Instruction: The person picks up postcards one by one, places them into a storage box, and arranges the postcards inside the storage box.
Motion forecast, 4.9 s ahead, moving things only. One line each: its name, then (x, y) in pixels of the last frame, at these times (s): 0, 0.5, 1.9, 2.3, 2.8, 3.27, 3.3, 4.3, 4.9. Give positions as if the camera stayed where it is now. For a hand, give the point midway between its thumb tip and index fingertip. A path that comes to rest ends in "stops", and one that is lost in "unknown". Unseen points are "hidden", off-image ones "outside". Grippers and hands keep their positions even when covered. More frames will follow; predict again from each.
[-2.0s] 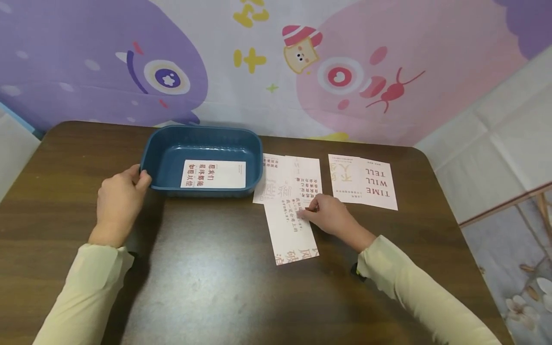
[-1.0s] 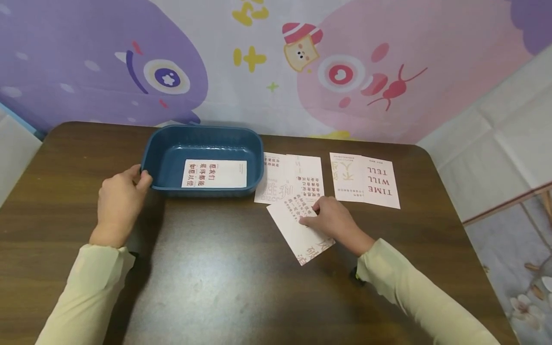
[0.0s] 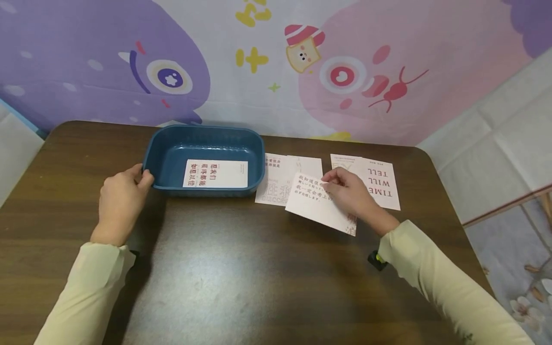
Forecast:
white postcard with four lines of red Chinese and Japanese text: (323, 204) (334, 176) (302, 140) (295, 136) (285, 135) (280, 135) (279, 135) (259, 135) (250, 134)
right hand: (318, 181) (323, 157) (291, 122) (284, 118) (276, 118) (270, 118) (270, 118) (250, 116) (243, 116)

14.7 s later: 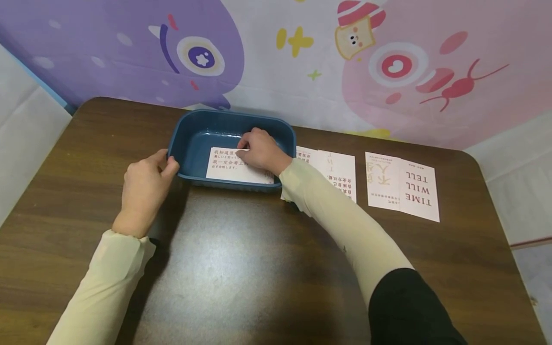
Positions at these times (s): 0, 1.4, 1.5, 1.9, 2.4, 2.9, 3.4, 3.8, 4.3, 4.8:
right hand: (238, 153) (255, 140) (257, 140) (269, 134) (287, 132) (310, 136) (336, 143) (361, 144) (386, 153) (410, 161)

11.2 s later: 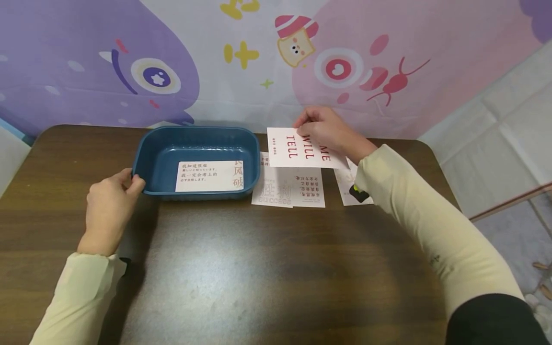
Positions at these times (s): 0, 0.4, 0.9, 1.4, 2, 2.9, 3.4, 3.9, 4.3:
TIME WILL TELL postcard: (307, 148) (299, 148) (290, 148) (278, 147) (270, 146) (257, 147) (250, 148) (243, 150) (239, 151)
right hand: (293, 132) (285, 131) (276, 131) (266, 130) (258, 130) (246, 130) (239, 131) (232, 132) (228, 133)

